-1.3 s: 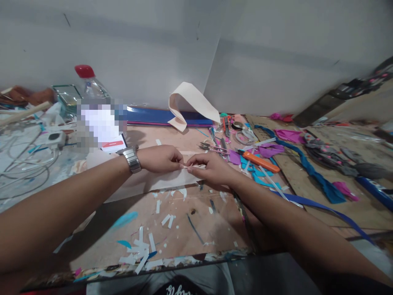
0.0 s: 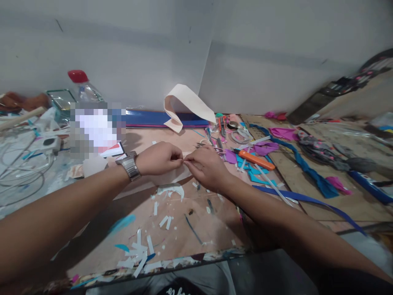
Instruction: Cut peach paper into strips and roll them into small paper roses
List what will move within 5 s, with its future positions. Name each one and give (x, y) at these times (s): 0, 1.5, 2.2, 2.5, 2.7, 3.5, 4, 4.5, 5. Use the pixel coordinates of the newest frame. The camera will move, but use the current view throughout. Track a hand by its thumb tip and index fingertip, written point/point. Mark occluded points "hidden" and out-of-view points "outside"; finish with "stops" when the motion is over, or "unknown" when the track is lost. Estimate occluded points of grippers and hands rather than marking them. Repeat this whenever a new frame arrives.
left hand: (182, 160)/(178, 166) (182, 162)/(177, 167) (178, 164)/(173, 169) (177, 167)/(173, 171) (177, 165)/(172, 170) (185, 162)/(177, 168) (182, 163)/(177, 167) (180, 164)/(177, 167) (186, 163)/(182, 166)

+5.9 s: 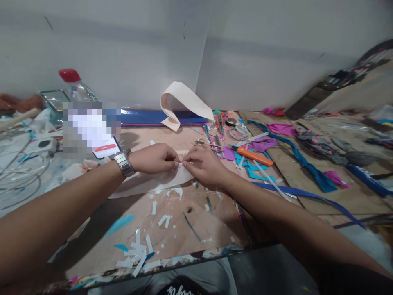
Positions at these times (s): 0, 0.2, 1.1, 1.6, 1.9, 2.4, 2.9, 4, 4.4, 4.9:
left hand: (179, 166)/(173, 171) (175, 165)/(173, 170) (166, 160)/(168, 164) (167, 161)/(164, 163) (175, 157)/(169, 165) (176, 161)/(169, 166) (180, 163)/(171, 167) (182, 165)/(174, 170) stops

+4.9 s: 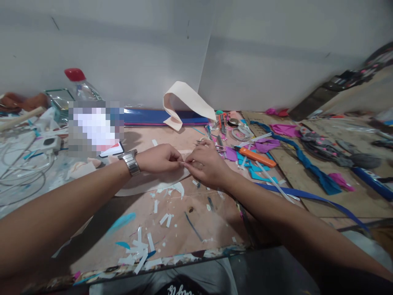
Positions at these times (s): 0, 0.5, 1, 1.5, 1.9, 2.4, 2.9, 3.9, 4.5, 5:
left hand: (184, 166)/(176, 172) (177, 163)/(180, 170) (182, 161)/(178, 168) (183, 161)/(177, 166) (184, 162)/(179, 166) (189, 161)/(184, 164) (189, 159)/(182, 163) (183, 169)/(174, 170) (182, 172)/(176, 173) (187, 166)/(177, 170)

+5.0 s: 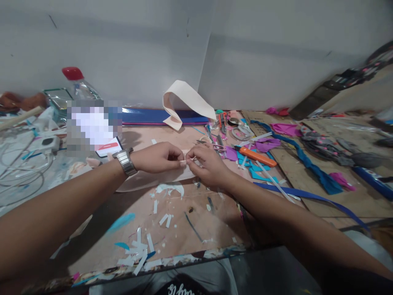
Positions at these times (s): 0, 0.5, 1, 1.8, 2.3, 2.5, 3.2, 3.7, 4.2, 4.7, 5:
peach paper strip: (173, 175) (174, 175) (176, 176) (175, 173) (175, 177) (176, 174) (172, 162) (176, 172) (176, 167) (176, 160) (179, 165)
left hand: (187, 166)/(177, 170) (186, 165)/(172, 169) (181, 173)/(170, 170) (172, 172)/(172, 173) (185, 171)/(173, 172) (175, 171)/(172, 169) (165, 159)/(170, 162) (172, 168)/(173, 169) (170, 167)/(173, 164) (174, 151)/(169, 157) (179, 159)/(175, 160)
right hand: (188, 161)/(187, 163) (184, 164)/(186, 166) (188, 161)/(188, 164) (189, 161)/(188, 164) (186, 163)/(187, 165) (187, 161)/(188, 163) (199, 150)/(200, 153) (187, 168)/(183, 161) (189, 160)/(186, 157) (193, 152)/(190, 152) (191, 154)/(188, 157)

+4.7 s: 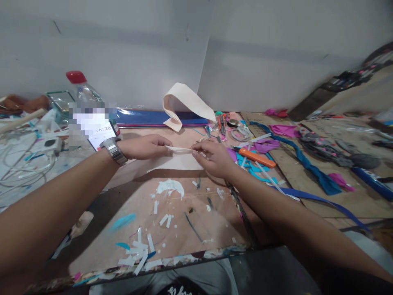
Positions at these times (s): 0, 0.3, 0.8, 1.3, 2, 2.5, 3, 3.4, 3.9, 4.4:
peach paper strip: (176, 161) (179, 165) (179, 163) (178, 161) (175, 160) (174, 159) (179, 171) (180, 172) (179, 173) (179, 169)
left hand: (175, 152)/(169, 158) (179, 160)/(175, 161) (176, 152)/(175, 157) (174, 151)/(170, 157) (163, 158)/(170, 159) (157, 155)/(161, 157) (180, 167)/(175, 166) (184, 163)/(179, 166) (186, 163)/(173, 169) (179, 164)/(164, 166)
right hand: (193, 153)/(190, 153) (190, 155)/(188, 158) (191, 156)/(188, 154) (192, 154)/(189, 155) (196, 150)/(193, 146) (203, 146)/(199, 140) (187, 161)/(183, 156) (185, 163)/(182, 158) (184, 162)/(182, 157) (195, 158)/(187, 151)

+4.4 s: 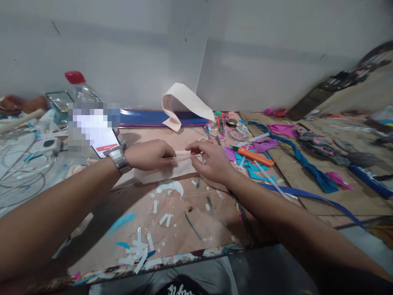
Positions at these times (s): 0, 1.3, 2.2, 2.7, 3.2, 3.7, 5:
peach paper strip: (178, 168) (171, 175) (171, 174) (170, 175) (177, 175) stops
left hand: (178, 163)/(164, 166) (184, 163)/(175, 171) (183, 161)/(177, 169) (183, 161)/(176, 168) (184, 161)/(180, 167) (187, 160)/(181, 165) (183, 163)/(174, 168)
right hand: (194, 158)/(186, 150) (185, 162)/(185, 164) (187, 161)/(185, 163) (186, 161)/(185, 163) (188, 161)/(187, 163) (188, 160)/(187, 162) (186, 160)/(184, 161)

